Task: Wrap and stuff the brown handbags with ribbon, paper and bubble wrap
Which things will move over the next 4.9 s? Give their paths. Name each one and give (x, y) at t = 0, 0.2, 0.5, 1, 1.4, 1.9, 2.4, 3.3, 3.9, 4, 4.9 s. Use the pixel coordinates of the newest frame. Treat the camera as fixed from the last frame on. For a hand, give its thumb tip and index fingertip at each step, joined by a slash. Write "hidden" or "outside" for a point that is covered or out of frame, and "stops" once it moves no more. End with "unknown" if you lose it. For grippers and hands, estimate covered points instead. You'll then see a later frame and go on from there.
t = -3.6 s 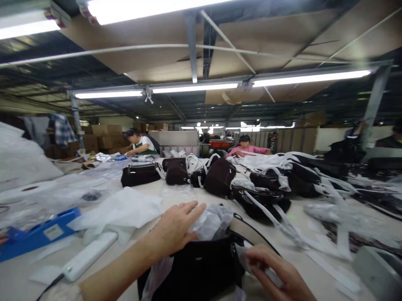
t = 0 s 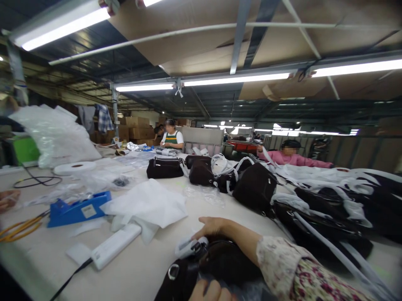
dark brown handbag with wrapped handles: hidden (217, 278) (231, 287) (234, 295) outside outside outside (257, 300) (259, 291) (253, 290) (274, 299)
crumpled clear plastic stuffing: hidden (256, 294) (273, 290) (274, 294) (271, 295) (270, 281) (277, 282) (225, 264) (266, 273) (254, 270) hidden
coiled white-wrapped strap: (190, 247) (198, 207) (224, 205) (226, 246) (227, 252) hidden hidden hidden hidden hidden hidden
right hand: (193, 242)/(194, 221) (200, 212)/(200, 198) (236, 216)/(226, 196) (242, 255)/(231, 244) (238, 260)/(228, 250) (301, 256)/(297, 267) outside/(353, 300) (346, 239)/(314, 220) (316, 241)/(314, 252) (340, 283)/(349, 298) (354, 269)/(324, 267)

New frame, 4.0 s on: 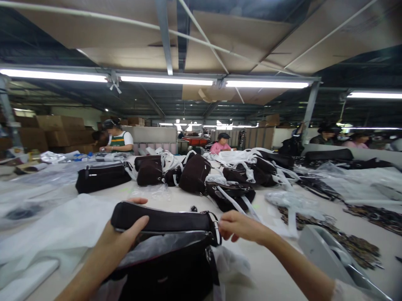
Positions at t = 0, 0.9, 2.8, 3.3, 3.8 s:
left hand: (152, 214)/(145, 202) (165, 231)/(171, 214) (139, 226)/(134, 230) (139, 206)/(145, 190) (136, 206)/(138, 210)
right hand: (217, 227)/(220, 234) (209, 216)/(198, 222) (203, 228)/(195, 226) unknown

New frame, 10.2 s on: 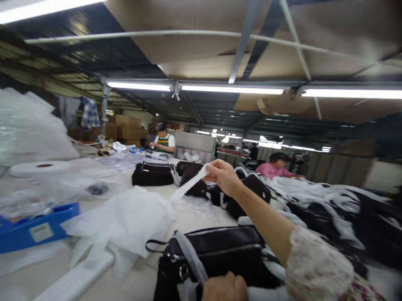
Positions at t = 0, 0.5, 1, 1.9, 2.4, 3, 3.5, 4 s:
dark brown handbag with wrapped handles: (214, 268) outside outside outside outside outside outside outside
short white ribbon strip: (190, 184) outside outside (311, 233) (298, 255) (273, 221) (275, 216) (307, 186)
left hand: (251, 300)/(249, 292) (255, 245)/(249, 242) (298, 268)/(277, 256) (324, 218)/(284, 204) (274, 210)/(271, 204) (270, 169)/(259, 186) (253, 172)/(256, 187) (306, 200)/(288, 195)
right hand: (204, 164)/(210, 168) (338, 251)/(335, 254) (315, 249)/(305, 244) (282, 218)/(266, 198) unknown

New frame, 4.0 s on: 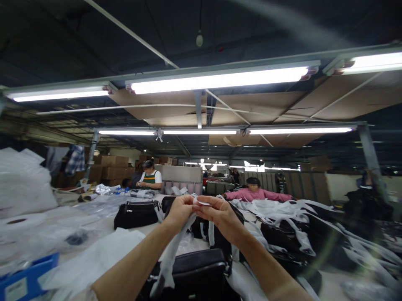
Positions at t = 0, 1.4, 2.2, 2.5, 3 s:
dark brown handbag with wrapped handles: (192, 280) (190, 272) (189, 272) (190, 271) (191, 270)
left hand: (202, 209)/(198, 208) (188, 202)/(191, 202) (186, 202)/(188, 203) (188, 204)/(191, 210) (187, 203)/(191, 208)
right hand: (200, 207)/(196, 199) (189, 199)/(195, 194) (186, 202)/(191, 204) (184, 203)/(192, 204) (189, 202)/(192, 200)

